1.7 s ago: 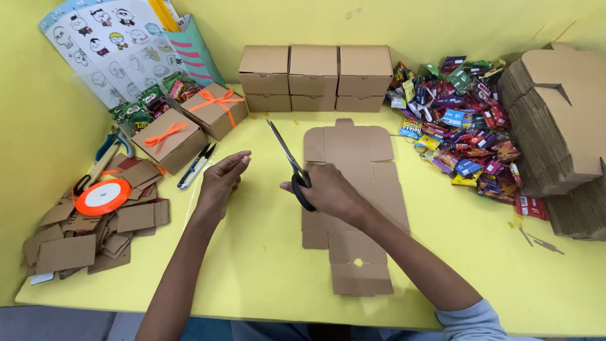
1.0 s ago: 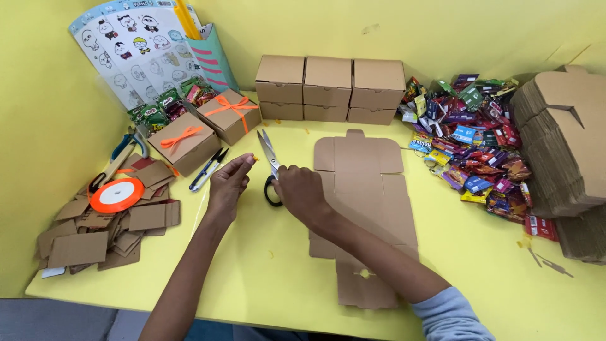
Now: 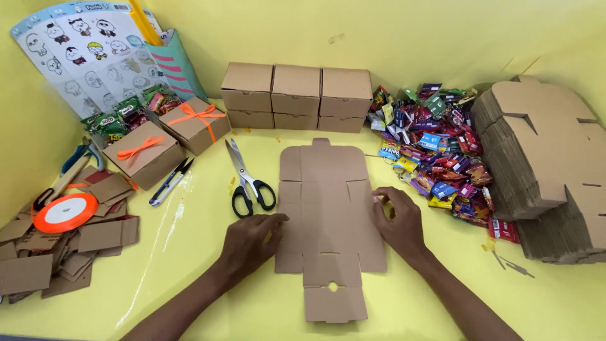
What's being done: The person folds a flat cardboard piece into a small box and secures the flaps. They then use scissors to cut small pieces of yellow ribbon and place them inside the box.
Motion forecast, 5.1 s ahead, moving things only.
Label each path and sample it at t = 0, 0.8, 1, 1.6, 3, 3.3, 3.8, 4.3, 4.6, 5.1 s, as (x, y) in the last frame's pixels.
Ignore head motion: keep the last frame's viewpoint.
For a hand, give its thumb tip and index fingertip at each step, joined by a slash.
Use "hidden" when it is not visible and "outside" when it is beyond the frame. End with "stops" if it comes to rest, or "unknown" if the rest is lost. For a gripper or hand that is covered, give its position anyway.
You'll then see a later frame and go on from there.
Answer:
left hand: (275, 227)/(284, 218) (299, 253)/(304, 240) (305, 249)/(302, 242) (311, 247)/(304, 253) (299, 260)/(305, 252) (302, 256)/(302, 234) (294, 255)/(305, 243) (298, 252)/(313, 247) (298, 250)/(310, 247) (296, 251)/(307, 248)
right hand: (380, 202)/(375, 196) (364, 256)/(358, 228) (356, 253)/(358, 231) (353, 250)/(360, 244) (370, 246)/(362, 250) (366, 247)/(354, 228) (363, 247)/(366, 214) (364, 244)/(361, 230) (363, 249)/(358, 236) (352, 257)/(354, 244)

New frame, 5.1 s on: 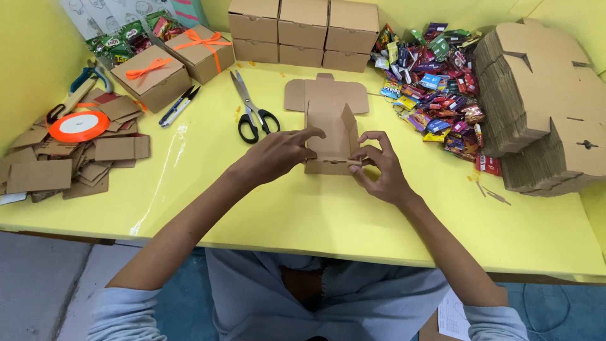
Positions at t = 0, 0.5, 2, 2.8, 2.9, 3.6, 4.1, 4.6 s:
small piece of yellow ribbon: (238, 110) (238, 110) hidden (337, 118) stops
left hand: (299, 161)/(310, 158) (300, 161)/(311, 158) (234, 114)/(235, 108) (338, 119)/(340, 113) (335, 115)/(334, 114) (329, 109)/(334, 107) (335, 117)/(332, 110) (333, 114)/(332, 113)
right hand: (350, 168)/(353, 158) (351, 163)/(351, 164) (343, 162)/(340, 159) (344, 115)/(335, 112) (342, 115)/(335, 112) (344, 111)/(340, 111) (339, 117)/(339, 114) (342, 117)/(339, 117)

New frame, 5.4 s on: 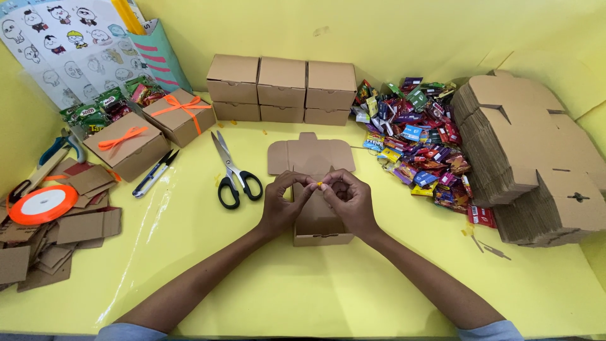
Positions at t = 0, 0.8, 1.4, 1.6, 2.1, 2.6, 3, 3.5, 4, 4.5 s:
left hand: (315, 184)/(315, 183) (316, 186)/(314, 183) (313, 183)/(314, 181) (317, 186)/(315, 181) (300, 177)/(305, 181) (299, 186)/(308, 179) (319, 191)/(316, 180) (315, 186)/(315, 178) stops
right hand: (325, 188)/(325, 184) (320, 185)/(320, 183) (327, 182)/(325, 183) (322, 185)/(323, 185) (301, 214)/(305, 205) (311, 188)/(311, 187) (322, 180)/(318, 188) (320, 182)/(319, 184) (326, 180)/(323, 182) (329, 179)/(327, 179)

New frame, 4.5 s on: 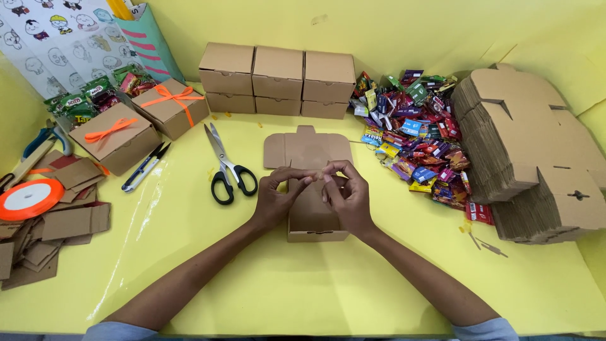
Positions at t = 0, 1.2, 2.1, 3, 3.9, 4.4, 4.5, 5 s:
right hand: (327, 176)/(325, 175) (322, 175)/(319, 177) (327, 177)/(322, 178) (331, 177)/(324, 174) (315, 182)/(313, 178) (325, 183)/(324, 178) (328, 188)/(322, 176) (319, 181)/(316, 178)

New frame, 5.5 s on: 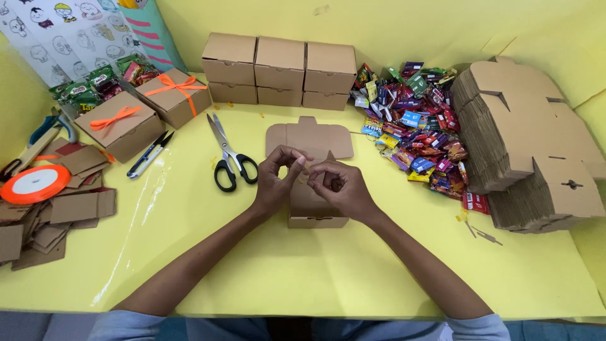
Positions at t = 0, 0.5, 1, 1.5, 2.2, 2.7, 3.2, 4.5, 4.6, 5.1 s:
small piece of yellow ribbon: (307, 170) (320, 163) (331, 166) (326, 170) (329, 171) (324, 171) (325, 175) (330, 171) (330, 172) (332, 177)
left hand: (305, 158)/(303, 159) (318, 164)/(314, 158) (328, 169)/(331, 162) (324, 173)/(323, 168) (324, 170)/(316, 169) (311, 162)/(307, 165) (307, 157)/(308, 161) (310, 159)/(310, 164) (305, 157)/(306, 163) (330, 179)/(327, 165)
right hand: (311, 185)/(309, 176) (325, 166)/(318, 164) (334, 168)/(333, 168) (332, 171)/(339, 171) (336, 173)/(338, 170) (335, 174)/(333, 173) (333, 177)/(334, 173) (340, 175)/(340, 173) (343, 176)/(339, 173) (336, 177)/(336, 175)

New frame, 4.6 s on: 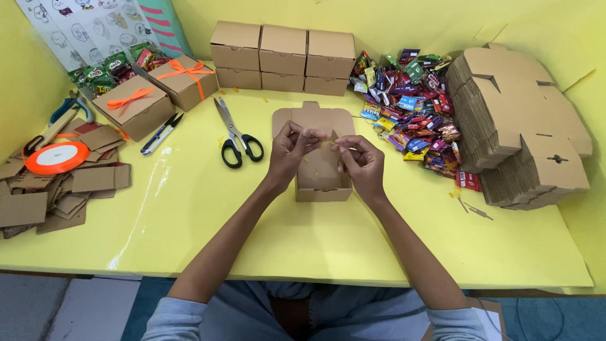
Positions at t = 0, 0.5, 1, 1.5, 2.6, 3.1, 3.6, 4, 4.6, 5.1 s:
left hand: (307, 129)/(307, 135) (330, 149)/(327, 136) (324, 146)/(325, 144) (334, 126)/(335, 131) (321, 134)/(317, 133) (307, 126)/(308, 127) (338, 153)/(334, 142) (332, 152)/(331, 145) (331, 142)/(329, 144) (333, 136)/(328, 139)

